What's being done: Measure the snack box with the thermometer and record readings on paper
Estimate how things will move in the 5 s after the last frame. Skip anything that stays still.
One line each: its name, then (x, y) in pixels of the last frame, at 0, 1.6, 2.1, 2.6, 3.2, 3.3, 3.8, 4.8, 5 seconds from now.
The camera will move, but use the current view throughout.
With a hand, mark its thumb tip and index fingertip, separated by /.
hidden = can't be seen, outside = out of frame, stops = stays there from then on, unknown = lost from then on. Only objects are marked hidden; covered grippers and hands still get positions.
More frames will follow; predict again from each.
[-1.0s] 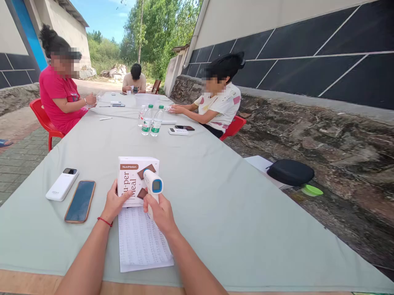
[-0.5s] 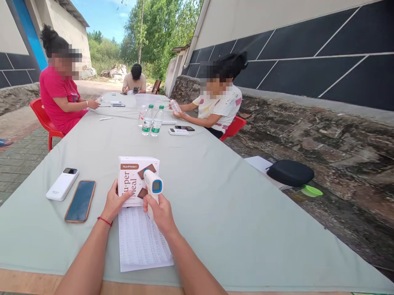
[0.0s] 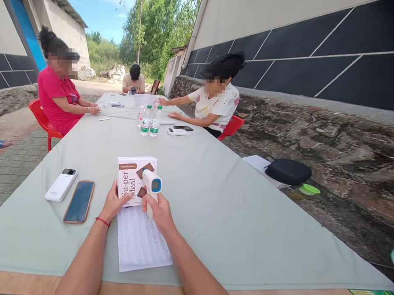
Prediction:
white and brown snack box: (136, 180) (122, 167) stops
white and blue infrared thermometer: (152, 188) (177, 194) stops
black pen: hidden (140, 202) (167, 201) (150, 200) stops
left hand: (133, 193)/(127, 181) (114, 181)/(104, 176) (134, 205)/(133, 193) (124, 201)/(131, 194) stops
right hand: (146, 194)/(143, 198) (155, 199)/(149, 195) (151, 195)/(153, 196) (136, 201)/(135, 201) (137, 202)/(136, 203) (136, 201)/(135, 202) (137, 201)/(136, 202) (139, 202)/(139, 204) (140, 200)/(139, 203)

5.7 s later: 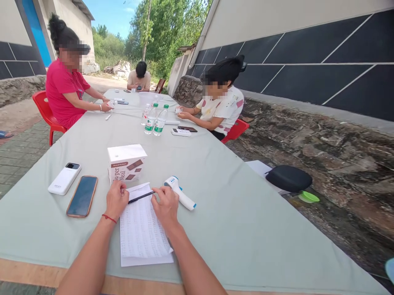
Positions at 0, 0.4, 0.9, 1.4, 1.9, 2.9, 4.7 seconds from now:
white and brown snack box: (127, 166) (125, 166) (122, 167) (141, 178) (141, 179) (140, 179) hidden
white and blue infrared thermometer: (180, 193) (172, 186) (174, 178) (157, 187) (157, 188) (164, 191) (172, 189)
right hand: (156, 194)/(150, 190) (172, 194)/(175, 187) (169, 187)/(172, 181) (151, 195)/(149, 202) (150, 194)/(147, 197) (159, 204)/(151, 202) (167, 199)/(167, 196)

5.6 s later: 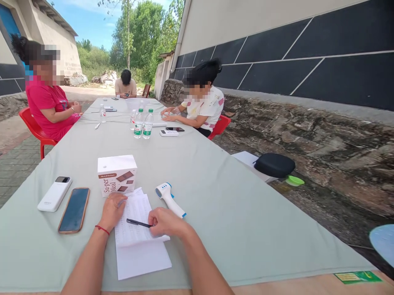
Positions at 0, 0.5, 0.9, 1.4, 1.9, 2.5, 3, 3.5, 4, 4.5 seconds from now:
black pen: (140, 224) (152, 203) (162, 197) (154, 202) (149, 204) (149, 203) (150, 204) stops
left hand: (123, 202)/(128, 199) (137, 217)/(135, 203) (136, 218)/(131, 196) (137, 218)/(131, 199) (137, 218)/(131, 204) stops
right hand: (157, 232)/(154, 230) (146, 206)/(144, 205) (149, 195)/(151, 197) (142, 201)/(142, 201) (138, 204)/(137, 204) (139, 205)/(137, 205) (139, 204)/(138, 205) stops

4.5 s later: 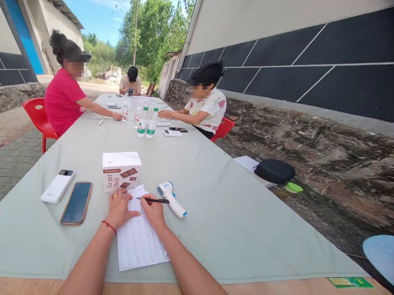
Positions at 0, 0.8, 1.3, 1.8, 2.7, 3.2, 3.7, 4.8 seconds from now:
white and brown snack box: (121, 171) (121, 171) (120, 171) (124, 174) (132, 179) (136, 180) stops
white and blue infrared thermometer: (172, 199) (172, 199) (172, 199) (172, 199) (152, 191) (153, 190) (151, 190) (144, 206)
black pen: (154, 200) (157, 205) (131, 204) (134, 199) stops
left hand: (138, 215)/(132, 201) (134, 206)/(130, 199) (118, 185)/(103, 172) unknown
right hand: (143, 200)/(141, 200) (149, 197)/(145, 194) (145, 202)/(138, 198) (154, 197)/(151, 189) (147, 199)/(145, 203) (147, 195)/(141, 198) (145, 196)/(141, 200) (148, 231)/(136, 212)

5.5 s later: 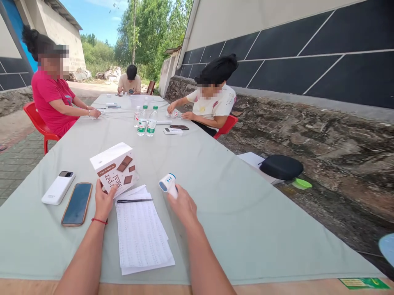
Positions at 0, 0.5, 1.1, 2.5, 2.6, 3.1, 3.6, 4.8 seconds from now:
white and brown snack box: (115, 170) (123, 170) stops
white and blue infrared thermometer: (169, 186) (173, 198) stops
black pen: (134, 201) (133, 201) (160, 202) (153, 202) stops
left hand: (116, 183)/(108, 177) (115, 184)/(108, 177) (133, 203)/(133, 199) (136, 211)/(134, 200) stops
right hand: (169, 194)/(171, 187) (145, 200)/(141, 196) (149, 197)/(151, 198) (142, 202)/(140, 202) (141, 202)/(140, 202) (142, 203)/(141, 203) (143, 202)/(141, 202) (145, 201)/(144, 203)

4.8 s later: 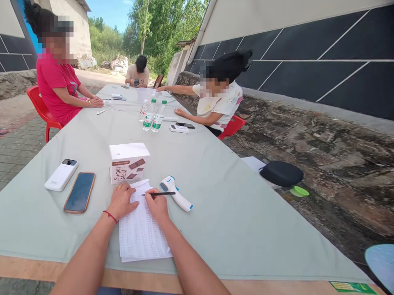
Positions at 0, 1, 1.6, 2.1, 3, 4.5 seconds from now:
white and brown snack box: (128, 164) (127, 164) (135, 171) stops
white and blue infrared thermometer: (176, 194) (176, 194) (168, 185) (171, 174) (152, 185) (154, 184)
black pen: (159, 193) (141, 202) stops
left hand: (136, 202)/(136, 193) (122, 180)/(111, 166) (127, 181)/(121, 172) (129, 181)/(124, 171) (131, 181)/(126, 174) (132, 182)/(126, 174)
right hand: (147, 194)/(146, 195) (141, 199)/(135, 198) (171, 195)/(173, 193) (164, 183)/(166, 179) (146, 191)/(145, 196) (146, 190)/(143, 194)

